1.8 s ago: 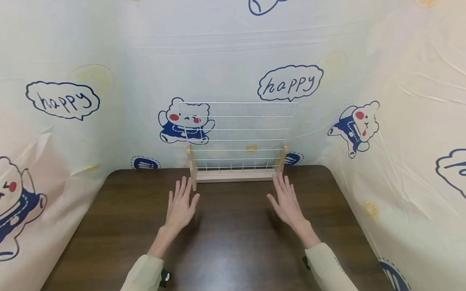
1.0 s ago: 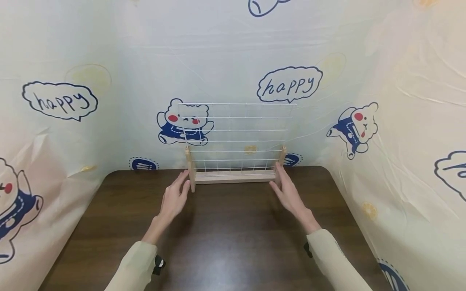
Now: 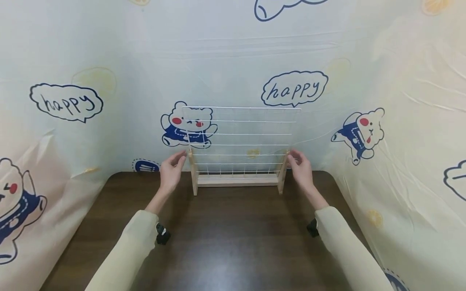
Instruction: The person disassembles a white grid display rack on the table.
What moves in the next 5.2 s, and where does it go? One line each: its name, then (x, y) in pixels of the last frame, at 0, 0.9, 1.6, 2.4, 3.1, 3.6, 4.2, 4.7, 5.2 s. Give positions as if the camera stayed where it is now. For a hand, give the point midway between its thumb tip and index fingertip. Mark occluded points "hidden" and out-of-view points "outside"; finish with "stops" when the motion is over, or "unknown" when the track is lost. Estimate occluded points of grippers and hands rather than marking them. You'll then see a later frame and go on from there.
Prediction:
white wire grid panel: (240, 150) (240, 150) (240, 149) (239, 149) (240, 147) (241, 146) (240, 143) (240, 142) (240, 139)
left hand: (177, 154) (182, 136) (183, 138) (183, 137) (184, 137) (183, 134) (182, 131) (181, 129) (181, 127)
right hand: (283, 153) (284, 138) (283, 139) (283, 138) (283, 138) (283, 135) (283, 132) (284, 130) (285, 128)

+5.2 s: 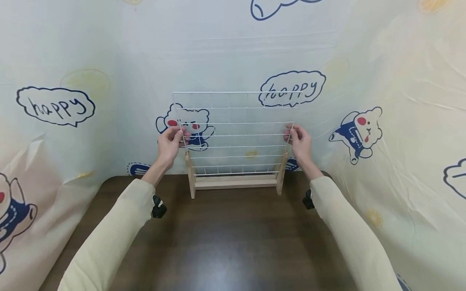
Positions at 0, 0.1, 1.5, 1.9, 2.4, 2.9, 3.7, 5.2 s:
white wire grid panel: (237, 141) (237, 140) (237, 134) (237, 132) (237, 129) (238, 125) (238, 119) (239, 111)
left hand: (176, 129) (176, 129) (173, 121) (173, 119) (172, 115) (172, 110) (169, 104) (166, 93)
right hand: (283, 128) (283, 128) (285, 121) (286, 118) (287, 115) (288, 110) (289, 103) (295, 95)

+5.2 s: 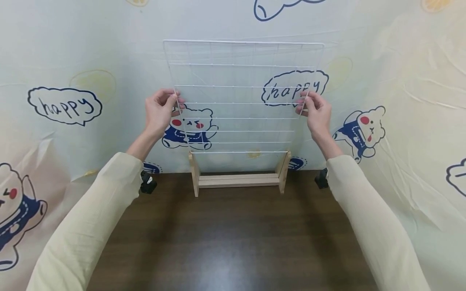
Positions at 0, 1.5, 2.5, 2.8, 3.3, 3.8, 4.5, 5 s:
white wire grid panel: (242, 111) (243, 124) (243, 139) (242, 144) (242, 152) (242, 160) (243, 167) (243, 176)
left hand: (171, 93) (174, 108) (176, 122) (174, 127) (175, 134) (176, 142) (178, 149) (178, 159)
right hand: (297, 94) (298, 108) (295, 122) (294, 126) (294, 134) (292, 141) (293, 150) (291, 158)

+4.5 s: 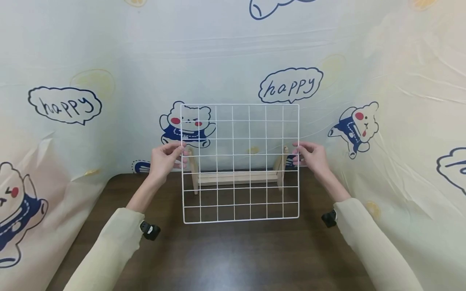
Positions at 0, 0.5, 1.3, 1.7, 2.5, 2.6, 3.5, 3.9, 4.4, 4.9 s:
white wire grid panel: (241, 163) (241, 172) (242, 181) (242, 188) (243, 197) (242, 198) (240, 208) (239, 212) (241, 217) (240, 222)
left hand: (177, 147) (177, 157) (180, 167) (181, 173) (181, 183) (182, 184) (180, 195) (181, 198) (182, 203) (183, 208)
right hand: (289, 146) (288, 154) (287, 162) (287, 169) (286, 179) (286, 179) (283, 191) (282, 194) (283, 200) (282, 206)

